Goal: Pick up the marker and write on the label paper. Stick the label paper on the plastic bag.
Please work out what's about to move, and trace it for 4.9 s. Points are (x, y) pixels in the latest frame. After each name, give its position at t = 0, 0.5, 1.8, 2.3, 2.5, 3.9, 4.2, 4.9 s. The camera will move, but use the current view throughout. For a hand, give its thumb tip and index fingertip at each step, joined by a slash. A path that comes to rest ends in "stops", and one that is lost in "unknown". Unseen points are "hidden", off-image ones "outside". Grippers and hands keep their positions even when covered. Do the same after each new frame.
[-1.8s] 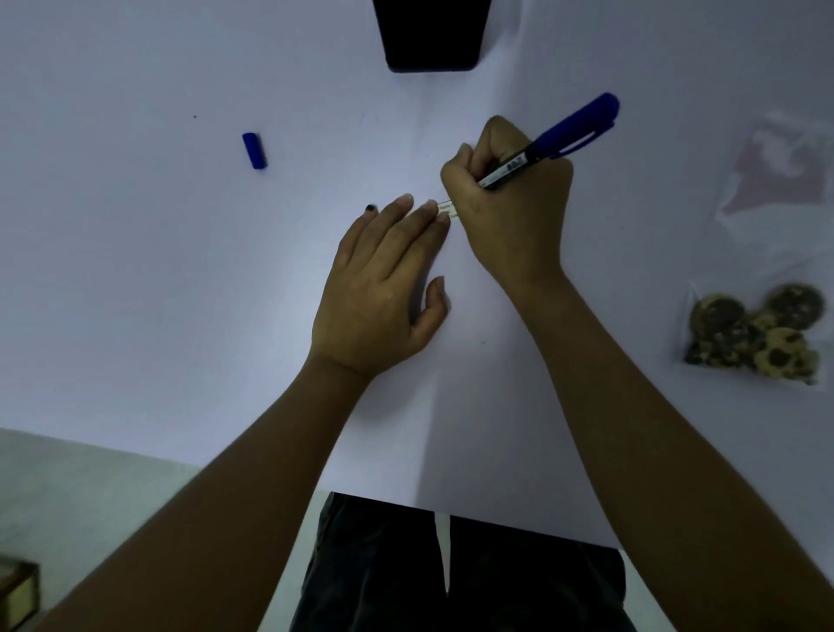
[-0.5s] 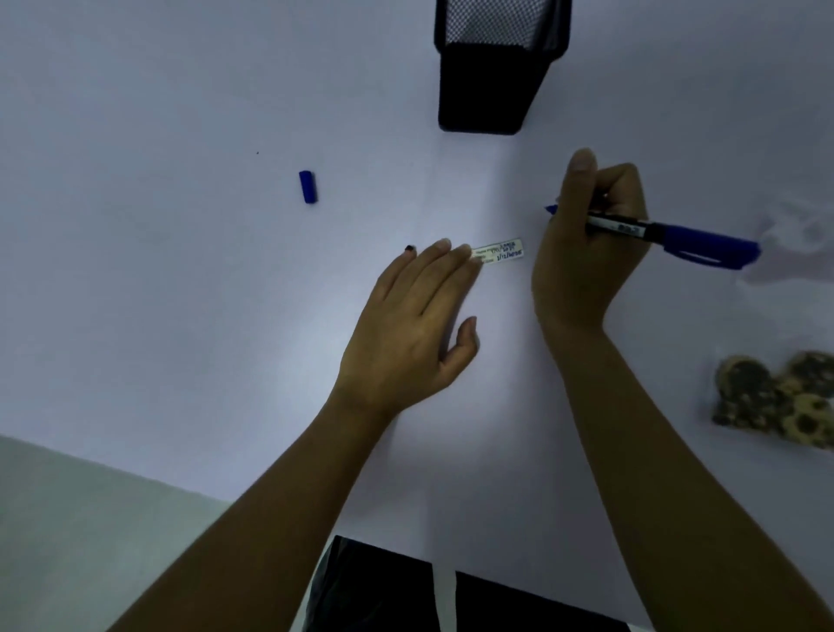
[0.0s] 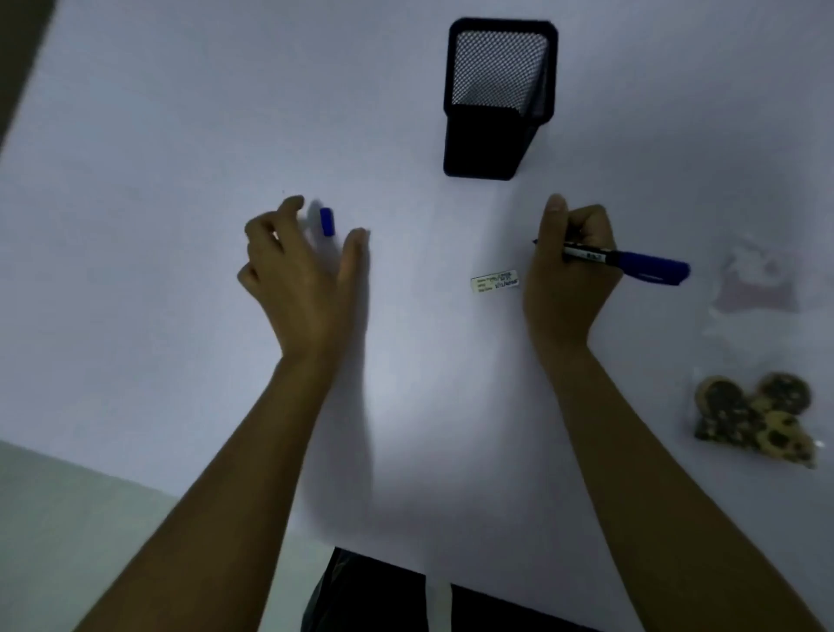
blue marker: (612, 259) (633, 268) hidden hidden hidden (500, 108) stops
blue marker cap: (327, 222) (368, 220) hidden hidden hidden hidden hidden hidden
left hand: (353, 230)/(302, 205) (349, 228)/(361, 222) unknown
right hand: (560, 198)/(550, 235) (536, 203)/(534, 244) unknown

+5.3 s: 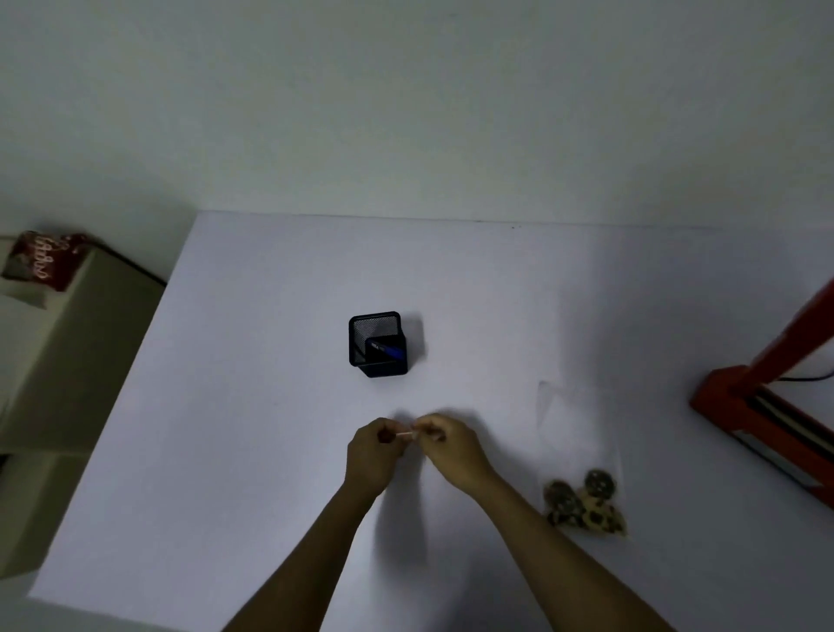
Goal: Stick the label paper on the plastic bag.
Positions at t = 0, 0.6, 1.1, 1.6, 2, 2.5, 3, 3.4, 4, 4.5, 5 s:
small printed label sticker: (407, 434) (399, 445) (368, 439) (363, 448) (358, 461) (355, 461) (353, 465) (355, 456) (386, 472) (432, 475) (520, 438)
white label backing strip: hidden hidden hidden hidden hidden hidden hidden hidden (354, 444) (340, 464) (340, 464)
left hand: (404, 439)/(408, 439) (381, 454)/(384, 447) (358, 455)/(365, 429) (350, 462)/(355, 438) (348, 477)/(347, 448) (340, 483)/(344, 458) (343, 479)/(347, 456) (338, 459)/(343, 441) (327, 460)/(335, 457) (405, 483)/(418, 480) (510, 448)/(510, 441)
right hand: (419, 434)/(412, 428) (394, 450)/(400, 447) (371, 454)/(360, 442) (364, 464)/(353, 451) (362, 474)/(335, 485) (363, 472)/(343, 478) (351, 477)/(335, 492) (351, 466)/(347, 459) (394, 477)/(389, 480) (436, 486)/(439, 479) (543, 491)/(532, 449)

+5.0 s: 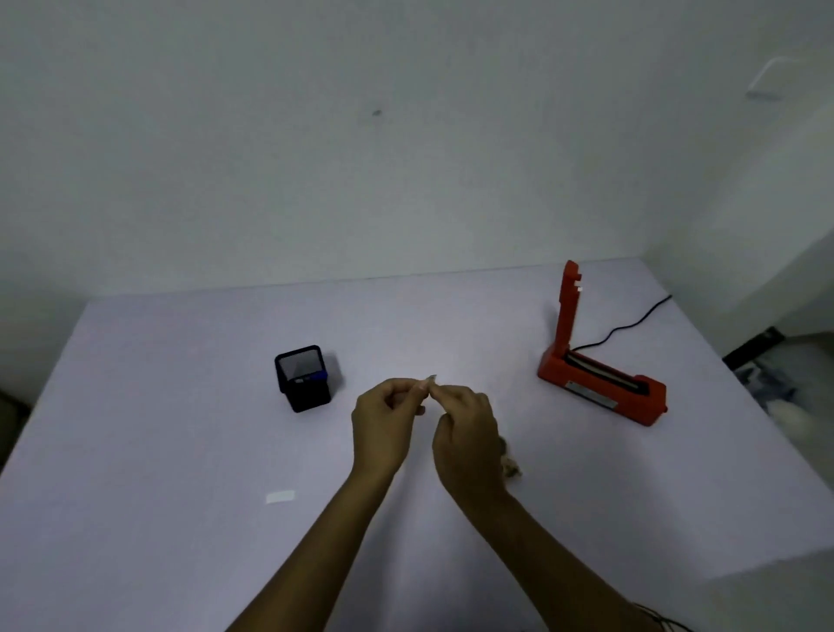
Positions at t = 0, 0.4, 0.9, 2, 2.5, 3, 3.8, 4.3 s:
small printed label sticker: (430, 382) (473, 412) (474, 424) (467, 426) (469, 426) (470, 428) (470, 428) (421, 328)
left hand: (424, 380)/(424, 382) (465, 398)/(472, 406) (471, 411)/(476, 419) (465, 412)/(462, 418) (465, 414)/(459, 417) stops
right hand: (451, 410)/(439, 385) (496, 393)/(492, 390) (486, 415)/(490, 414) (482, 410)/(485, 413) (486, 412)/(489, 407) (487, 409)/(496, 405) (487, 415)/(493, 414) (502, 411)/(494, 406)

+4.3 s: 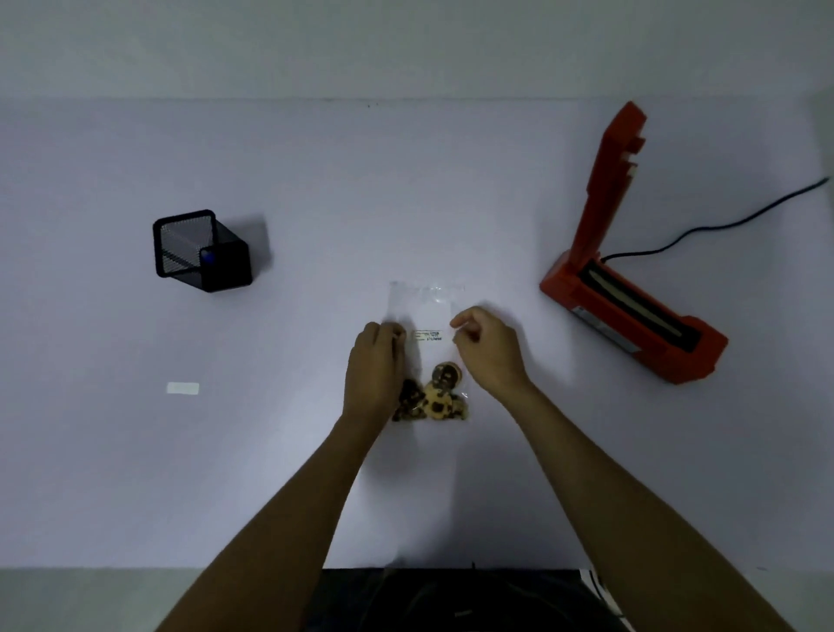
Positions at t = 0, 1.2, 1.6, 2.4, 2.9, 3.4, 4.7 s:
clear plastic bag of cookies: (429, 354) (392, 209) stops
red heat sealer: (633, 317) (633, 317) (633, 317) (633, 317) (627, 315) (641, 310) (594, 180)
left hand: (399, 335)/(401, 339) (371, 242)/(360, 213) (373, 325)/(359, 291) (427, 333)/(422, 282) (540, 250)/(528, 194) (598, 296)/(619, 225) (539, 207)/(571, 128)
right hand: (461, 335)/(452, 326) (403, 241)/(423, 204) (426, 326)/(451, 294) (598, 428)/(660, 395) (686, 373)/(725, 325) (690, 366)/(712, 317) (657, 204)/(680, 156)

